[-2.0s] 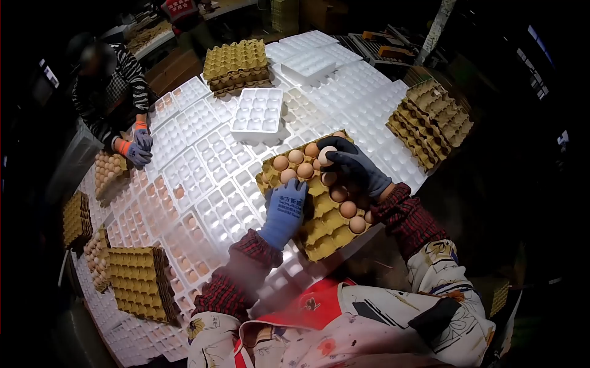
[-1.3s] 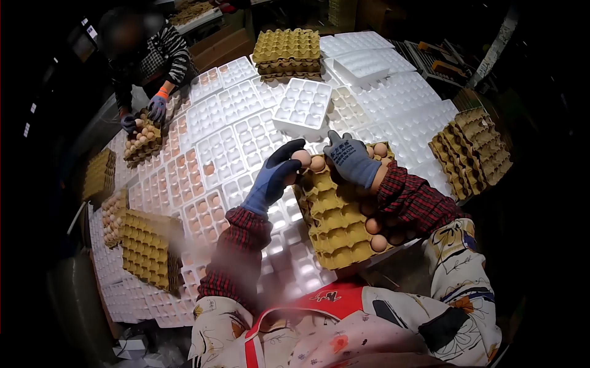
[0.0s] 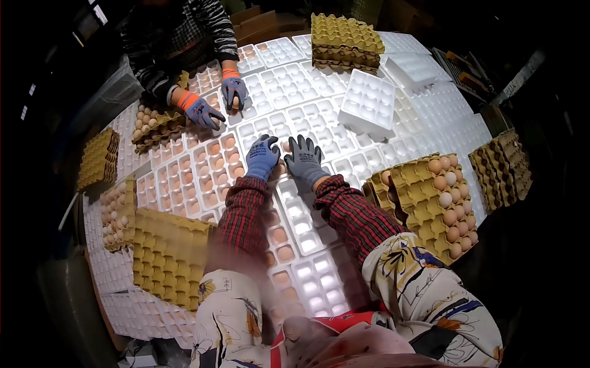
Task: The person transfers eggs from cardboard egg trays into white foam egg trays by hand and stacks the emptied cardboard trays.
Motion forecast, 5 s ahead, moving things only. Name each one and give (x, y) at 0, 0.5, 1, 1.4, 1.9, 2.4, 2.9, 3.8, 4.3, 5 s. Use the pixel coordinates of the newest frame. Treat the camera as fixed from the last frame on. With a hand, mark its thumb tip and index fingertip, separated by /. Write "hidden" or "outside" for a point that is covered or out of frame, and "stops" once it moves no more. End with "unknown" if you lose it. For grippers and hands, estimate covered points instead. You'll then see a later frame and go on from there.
handful of brown eggs: hidden (462, 232) (455, 235) (467, 234) (470, 236) (460, 231) (339, 310) hidden hidden hidden
handful of brown eggs: hidden (477, 245) (481, 239) (478, 224) (474, 206) (505, 218) (360, 300) hidden hidden hidden
handful of brown eggs: hidden hidden hidden hidden hidden hidden (447, 208) (447, 208) (447, 194) (455, 190)
handful of brown eggs: hidden hidden hidden hidden hidden hidden (459, 209) (459, 209) (466, 206) (484, 197)
left hand: (275, 146)/(275, 138) (307, 181)/(303, 165) (457, 259)/(460, 245) (483, 228)/(475, 216) (484, 235)/(475, 213) (469, 245)/(461, 227) (346, 315)/(338, 305) (462, 251)/(462, 236) (463, 207)/(458, 197) (468, 201)/(465, 186)
right hand: (286, 157)/(290, 138) (400, 316)/(395, 299) (478, 245)/(478, 233) (472, 234)/(473, 215) (469, 215)/(470, 199) (511, 210)/(496, 198) (364, 304)/(355, 299) (463, 242)/(463, 227) (473, 216)/(473, 197) (498, 197)/(485, 182)

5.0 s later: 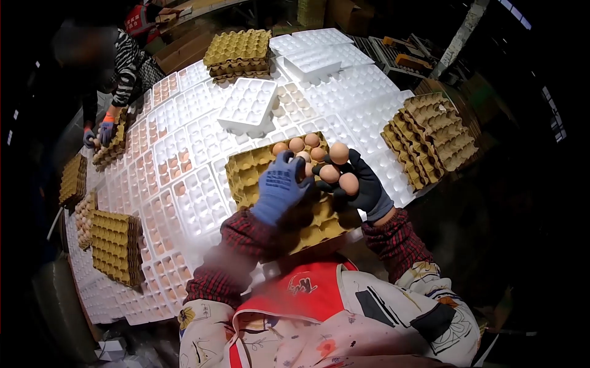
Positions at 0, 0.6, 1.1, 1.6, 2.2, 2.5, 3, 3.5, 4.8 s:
yellow cardboard egg tray: (291, 193) (291, 193) (291, 193) (291, 193) (291, 193) (291, 193) (291, 193) (291, 193) (84, 232)
handful of brown eggs: (302, 169) (199, 264) (197, 254) hidden hidden hidden hidden (201, 255) (201, 255)
handful of brown eggs: (339, 171) (216, 262) (219, 247) hidden hidden hidden hidden (221, 248) (221, 248)
handful of brown eggs: hidden (283, 156) (283, 156) (283, 156) (289, 146) (273, 130) (224, 157) (187, 223) (193, 218)
handful of brown eggs: hidden (300, 154) (300, 154) (306, 149) (326, 146) (312, 140) (323, 167) (209, 218) (215, 208)
left hand: (309, 178)/(301, 162) (204, 269)/(193, 260) (191, 245)/(191, 238) (269, 187)/(265, 168) (287, 156)/(283, 144) (278, 124)/(282, 114) (233, 164)/(226, 152) (191, 222)/(186, 211) (92, 271)/(85, 264)
right hand: (346, 167)/(327, 153) (209, 271)/(213, 256) (211, 262)/(209, 244) (304, 167)/(300, 155) (324, 149)/(317, 132) (314, 139)/(310, 129) (323, 165)/(311, 157) (204, 222)/(206, 213) (179, 227)/(175, 203)

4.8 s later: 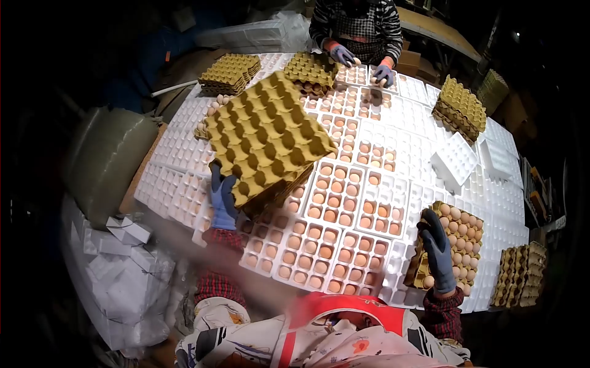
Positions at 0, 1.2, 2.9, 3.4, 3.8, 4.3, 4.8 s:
yellow cardboard egg tray: (267, 136) (265, 164) stops
handful of brown eggs: hidden (435, 280) (376, 182) (397, 183) (392, 184) stops
handful of brown eggs: hidden (469, 279) (389, 177) (440, 187) stops
handful of brown eggs: hidden hidden hidden (455, 223) (455, 228) (453, 216) (451, 201)
handful of brown eggs: hidden hidden hidden (466, 231) (465, 238) (480, 222) (465, 200)
left hand: (232, 178)/(223, 161) (428, 288)/(434, 275) (375, 175)/(374, 170) (408, 175)/(406, 166) (443, 245)/(447, 232) (447, 218)/(448, 206) (445, 208)/(444, 195)
right hand: (424, 234)/(428, 212) (470, 276)/(469, 268) (383, 182)/(387, 170) (435, 266)/(435, 251) (461, 244)/(463, 234) (478, 223)/(474, 212) (463, 204)/(463, 196)

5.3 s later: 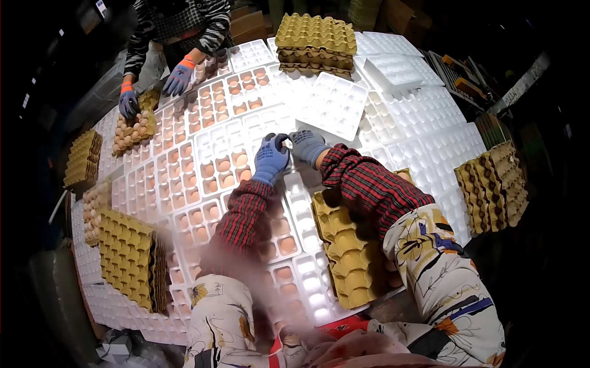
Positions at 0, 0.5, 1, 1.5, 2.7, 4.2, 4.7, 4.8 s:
handful of brown eggs: (279, 147) (259, 152) (276, 155) (275, 164) (275, 164) (275, 164) hidden hidden
handful of brown eggs: (294, 144) (286, 158) (300, 159) (300, 159) (300, 159) (300, 159) hidden hidden
handful of brown eggs: hidden hidden (401, 274) (401, 279) (384, 232) (310, 291) hidden hidden
handful of brown eggs: hidden hidden (419, 269) (418, 274) (438, 256) (357, 313) hidden hidden
handful of brown eggs: hidden hidden hidden hidden hidden (427, 262) (449, 259) (440, 251)
left hand: (285, 148)/(283, 137) (267, 146)/(265, 132) (280, 165)/(282, 159) (403, 293)/(401, 280) (379, 251)/(375, 245) (308, 258)/(309, 250) (393, 236)/(389, 218) (393, 225)/(386, 209)
right hand: (292, 148)/(294, 141) (281, 178)/(286, 176) (429, 231)/(420, 220) (417, 282)/(418, 272) (434, 264)/(433, 245) (375, 322)/(379, 311) (447, 258)/(443, 250) (438, 251)/(440, 243)

